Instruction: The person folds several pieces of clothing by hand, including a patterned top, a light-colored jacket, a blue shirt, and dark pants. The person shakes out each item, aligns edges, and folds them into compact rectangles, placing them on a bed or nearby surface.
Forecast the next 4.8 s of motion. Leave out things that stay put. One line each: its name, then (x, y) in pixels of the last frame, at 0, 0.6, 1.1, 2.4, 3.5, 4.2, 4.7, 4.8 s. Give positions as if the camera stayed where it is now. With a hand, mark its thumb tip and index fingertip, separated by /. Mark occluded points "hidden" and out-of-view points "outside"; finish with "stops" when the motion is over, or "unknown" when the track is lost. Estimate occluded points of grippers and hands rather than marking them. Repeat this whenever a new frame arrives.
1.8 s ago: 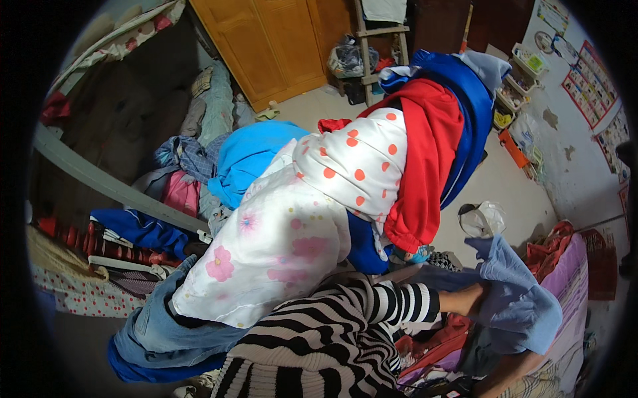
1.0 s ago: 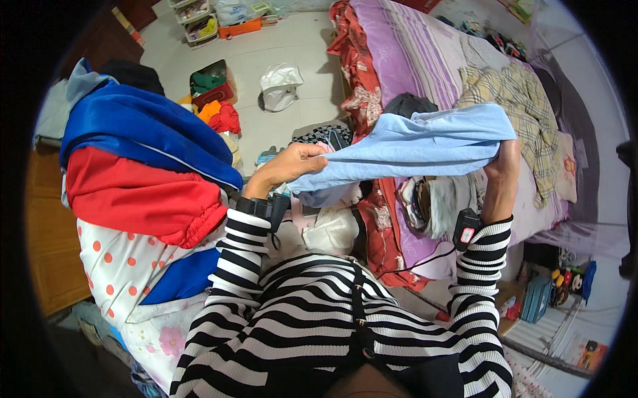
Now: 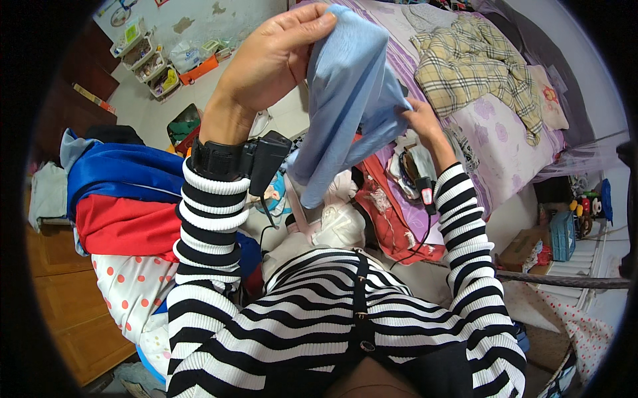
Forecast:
light blue garment: (347, 99) (392, 94) (356, 82) (338, 121) (338, 117) (373, 120) (370, 93) (370, 87)
left hand: (324, 13)/(346, 21) outside outside (282, 67)/(285, 62) (320, 30)/(336, 36) (380, 54)/(389, 62) (342, 62)/(336, 27) (326, 110)/(320, 61)
right hand: (395, 113)/(390, 107) (438, 119)/(429, 129) (369, 104)/(365, 94) (403, 133)/(401, 135) (369, 126)/(360, 124) (406, 74)/(390, 75) (408, 60)/(396, 49) (415, 47)/(397, 38)

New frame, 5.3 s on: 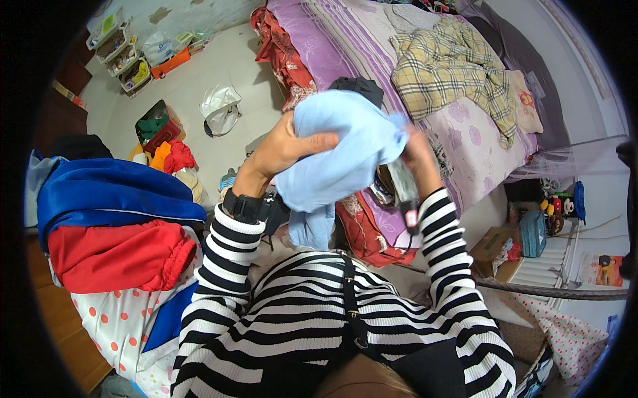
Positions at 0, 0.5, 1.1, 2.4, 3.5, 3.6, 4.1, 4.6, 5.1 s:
light blue garment: (341, 147) (401, 105) (364, 164) (429, 166) stops
dark gray garment: (357, 90) (357, 90) (357, 90) (357, 90) (363, 93) (359, 90) (305, 123) (351, 106) (354, 160)
left hand: (335, 144)/(342, 119) (408, 103)/(408, 89) (363, 184)/(374, 165) (348, 175)/(346, 174) (339, 115)/(341, 114) (331, 104)/(337, 106) (260, 136)/(275, 135) (309, 176)/(303, 149) (287, 136)/(292, 135)
right hand: (396, 122)/(389, 123) (406, 127)/(377, 111) (379, 166)/(357, 163) (420, 156)/(431, 151) (406, 154)/(417, 147) (406, 154)/(417, 146) (414, 151)/(427, 146) (380, 147)/(362, 146) (349, 156)/(335, 152)

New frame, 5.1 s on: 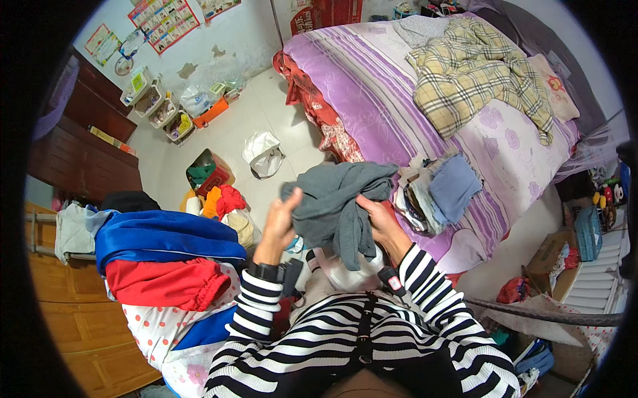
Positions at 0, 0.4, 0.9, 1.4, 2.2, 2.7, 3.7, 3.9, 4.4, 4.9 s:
dark gray garment: (337, 204) (299, 170) (278, 120) (304, 140) (286, 151) (266, 172) (241, 96) (259, 79) (276, 99) (259, 101)
white and navy bag: (263, 154) (263, 154) (263, 154) (263, 154) (263, 154) (263, 154) (263, 154) (263, 154) (266, 154) (250, 139)
left hand: (293, 186)/(302, 182) (208, 90)/(228, 84) (206, 63)/(221, 59) (222, 59)/(238, 55) (248, 96)/(264, 90) (286, 90)/(293, 84) (270, 76)/(274, 75) (247, 80)/(254, 79) (255, 147)/(257, 152) (232, 134)/(233, 136)
right hand: (358, 194)/(345, 191) (364, 246)/(361, 241) (358, 193)/(360, 175) (301, 218)/(302, 187) (328, 149)/(324, 155) (327, 151)/(322, 154) (290, 87)/(287, 92) (281, 86)/(280, 90) (288, 74)/(288, 82) (261, 77)/(267, 82)

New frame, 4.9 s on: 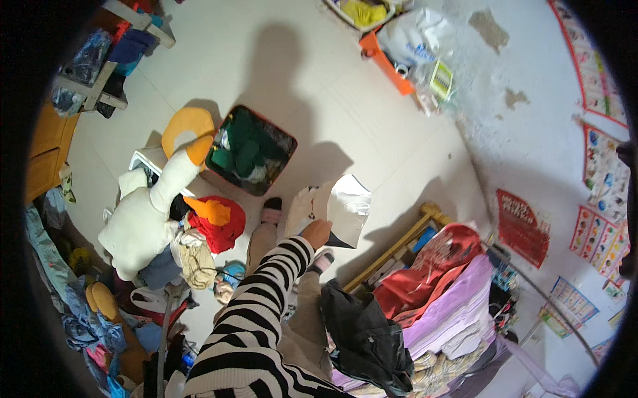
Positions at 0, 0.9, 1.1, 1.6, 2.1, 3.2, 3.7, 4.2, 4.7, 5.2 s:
dark gray garment: (364, 336) (455, 44) outside hidden hidden hidden hidden hidden hidden hidden
white and navy bag: (331, 212) outside outside outside hidden hidden hidden hidden hidden hidden
left hand: (326, 228)/(323, 231) outside outside unknown
right hand: (394, 359)/(388, 353) (465, 40)/(450, 37) outside unknown

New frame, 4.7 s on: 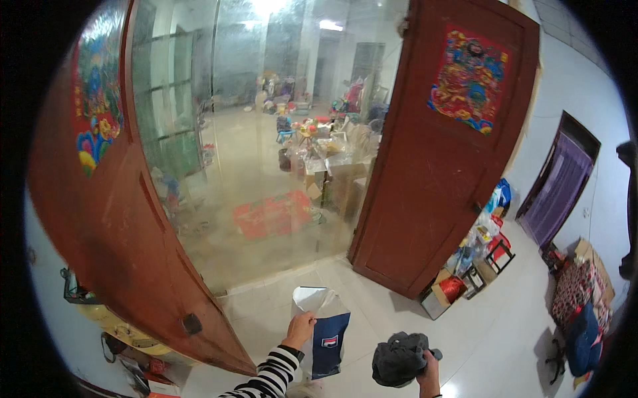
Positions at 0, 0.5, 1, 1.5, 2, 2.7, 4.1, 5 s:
dark gray garment: (402, 359) (359, 248) (318, 193) (293, 166) (313, 145) (315, 146) (313, 167) (312, 167)
white and navy bag: (322, 330) (307, 271) (278, 251) (262, 219) (223, 196) (231, 186) (307, 154) (348, 172)
clear plastic door curtain: (274, 154) (274, 154) (274, 154) (279, 120) (333, 119) hidden hidden hidden
left hand: (317, 317)/(315, 317) (294, 251)/(297, 249) (284, 212)/(286, 212) (250, 185)/(252, 183) (217, 176)/(217, 174) (230, 164)/(228, 165) (304, 134)/(305, 134) (332, 144)/(334, 144)
right hand: (426, 346)/(420, 344) (367, 231)/(369, 234) (309, 185)/(311, 189) (304, 151)/(306, 154) (324, 135)/(328, 138) (325, 136)/(327, 140) (319, 162)/(320, 173) (316, 165)/(315, 172)

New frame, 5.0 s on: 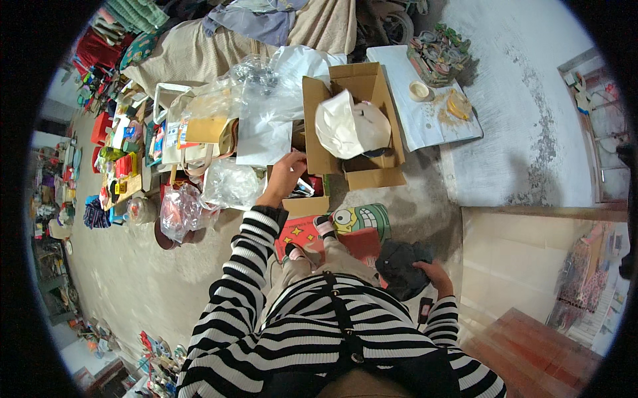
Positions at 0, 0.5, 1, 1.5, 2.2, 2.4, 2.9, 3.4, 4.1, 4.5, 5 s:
dark gray garment: (403, 269) (355, 246) (235, 275) (144, 282) (115, 302) (112, 301) (101, 288) (92, 260) (92, 258) (90, 255) (89, 252)
left hand: (302, 167)/(304, 158) (240, 237)/(241, 231) (203, 289)/(204, 285) (155, 303)/(144, 291) (111, 304)/(112, 301) (108, 305)/(108, 302) (95, 295)/(97, 296) (85, 274)/(85, 270) (84, 267)/(85, 265) (83, 267)/(83, 262) (81, 259)/(81, 258)
right hand: (415, 263)/(417, 261) (371, 255)/(379, 246) (235, 271)/(245, 260) (140, 285)/(147, 278) (100, 275)/(103, 274) (99, 255)/(103, 255) (112, 203)/(117, 195) (119, 193)/(121, 184) (118, 194)/(121, 184) (116, 202)/(117, 198) (123, 216)/(126, 214)

